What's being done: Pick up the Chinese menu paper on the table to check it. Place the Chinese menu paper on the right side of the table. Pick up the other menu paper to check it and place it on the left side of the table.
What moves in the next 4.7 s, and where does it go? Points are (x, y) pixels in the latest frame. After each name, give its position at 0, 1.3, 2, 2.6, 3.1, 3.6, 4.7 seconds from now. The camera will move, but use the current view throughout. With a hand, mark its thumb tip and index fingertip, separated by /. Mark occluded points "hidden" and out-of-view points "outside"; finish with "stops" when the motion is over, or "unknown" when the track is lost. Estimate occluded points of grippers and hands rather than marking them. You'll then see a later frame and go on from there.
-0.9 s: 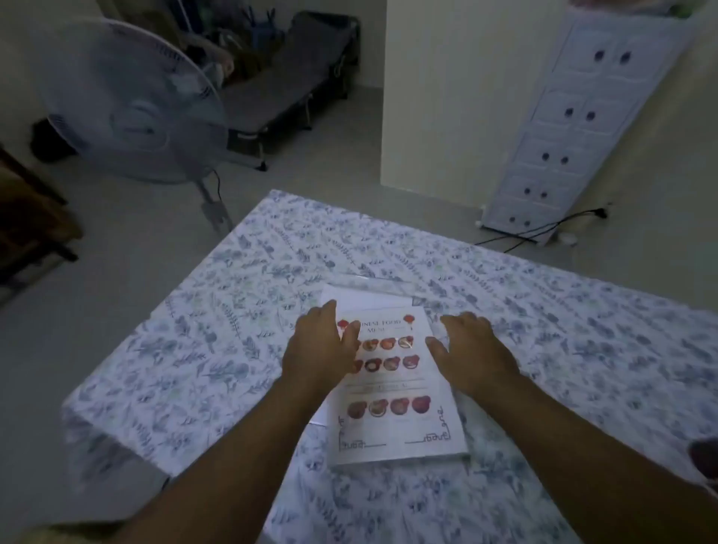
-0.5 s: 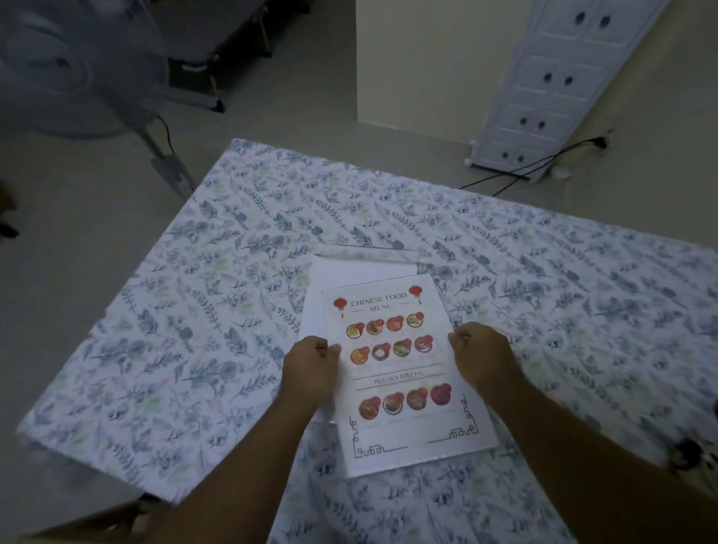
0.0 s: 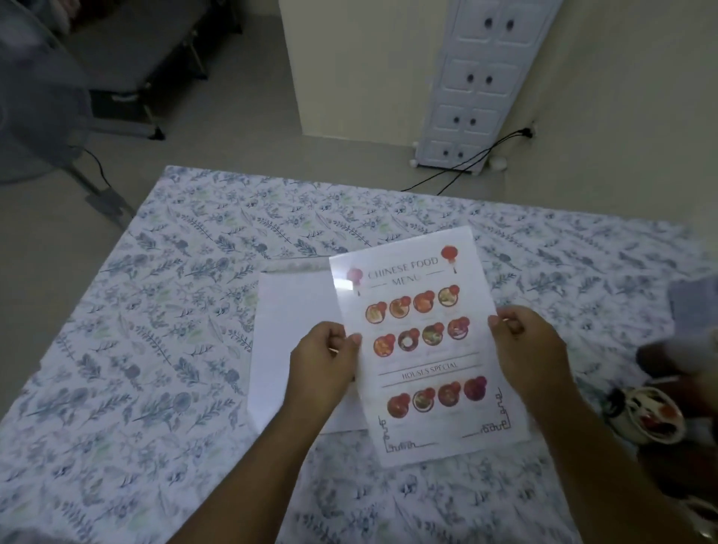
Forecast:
Chinese food menu in clear stand: (423, 345) (509, 321) stops
Thai food menu in clear stand: (297, 328) (297, 328) (297, 328) (315, 344) (301, 341) (303, 292) (287, 311)
left hand: (359, 332)/(353, 342) (440, 313)/(436, 328) (330, 389)/(301, 350) (269, 400)/(253, 381) (202, 361)/(220, 345) (200, 273)/(211, 267) (185, 300)/(200, 277)
right hand: (505, 312)/(502, 314) (592, 328)/(585, 341) (398, 418)/(402, 367) (337, 388)/(359, 375) (368, 372)/(353, 351) (373, 284)/(364, 287) (357, 308)/(357, 292)

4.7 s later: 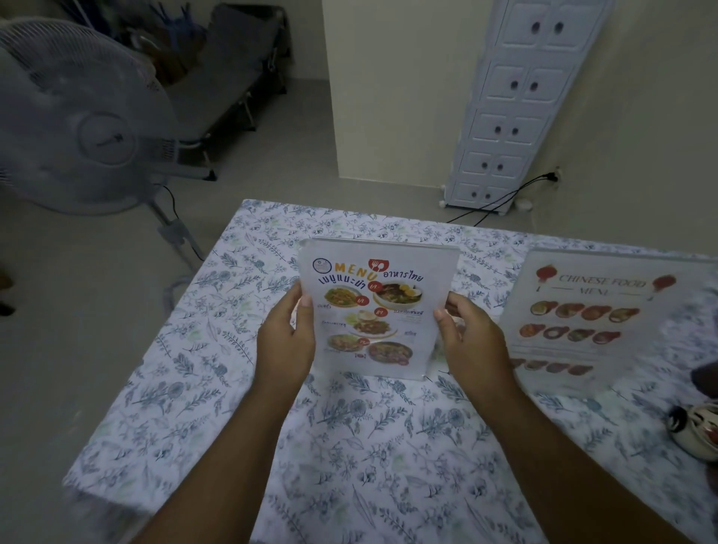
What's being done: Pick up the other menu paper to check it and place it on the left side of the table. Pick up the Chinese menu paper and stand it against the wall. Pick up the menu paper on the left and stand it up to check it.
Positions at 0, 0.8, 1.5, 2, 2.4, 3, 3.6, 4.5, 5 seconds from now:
Chinese food menu in clear stand: (578, 328) (578, 328) (607, 284) outside (716, 219) outside outside hidden hidden
Thai food menu in clear stand: (374, 314) (370, 312) (370, 312) (370, 312) (370, 312) (370, 312) (370, 312) (327, 262) (266, 178)
left hand: (306, 296)/(311, 280) (518, 384)/(487, 329) (564, 252)/(572, 252) (674, 191)/(684, 197) (669, 201)/(671, 206) (699, 214)/(670, 202) (506, 363)/(476, 306) (262, 245)/(269, 246) (215, 170)/(222, 172)
right hand: (441, 310)/(438, 298) (564, 416)/(596, 378) (683, 273)/(709, 291) outside outside outside (537, 342)/(552, 303) (374, 267)/(379, 274) (306, 184)/(310, 195)

